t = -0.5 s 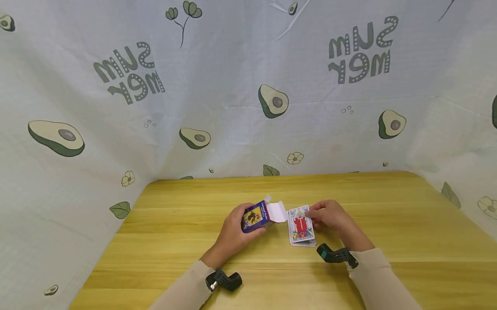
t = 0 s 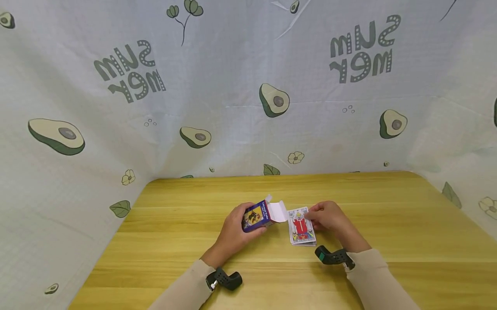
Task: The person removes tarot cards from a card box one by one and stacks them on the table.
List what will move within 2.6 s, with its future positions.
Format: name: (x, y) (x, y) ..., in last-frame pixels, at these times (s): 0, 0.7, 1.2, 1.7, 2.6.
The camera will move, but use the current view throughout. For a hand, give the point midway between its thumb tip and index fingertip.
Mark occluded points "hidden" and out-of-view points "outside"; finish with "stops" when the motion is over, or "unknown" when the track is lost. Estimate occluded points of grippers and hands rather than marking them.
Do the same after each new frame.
purple tarot card box: (256, 216) (256, 216) (256, 217) (256, 216) (247, 210)
left hand: (269, 218) (270, 218) (269, 218) (269, 218) (255, 211)

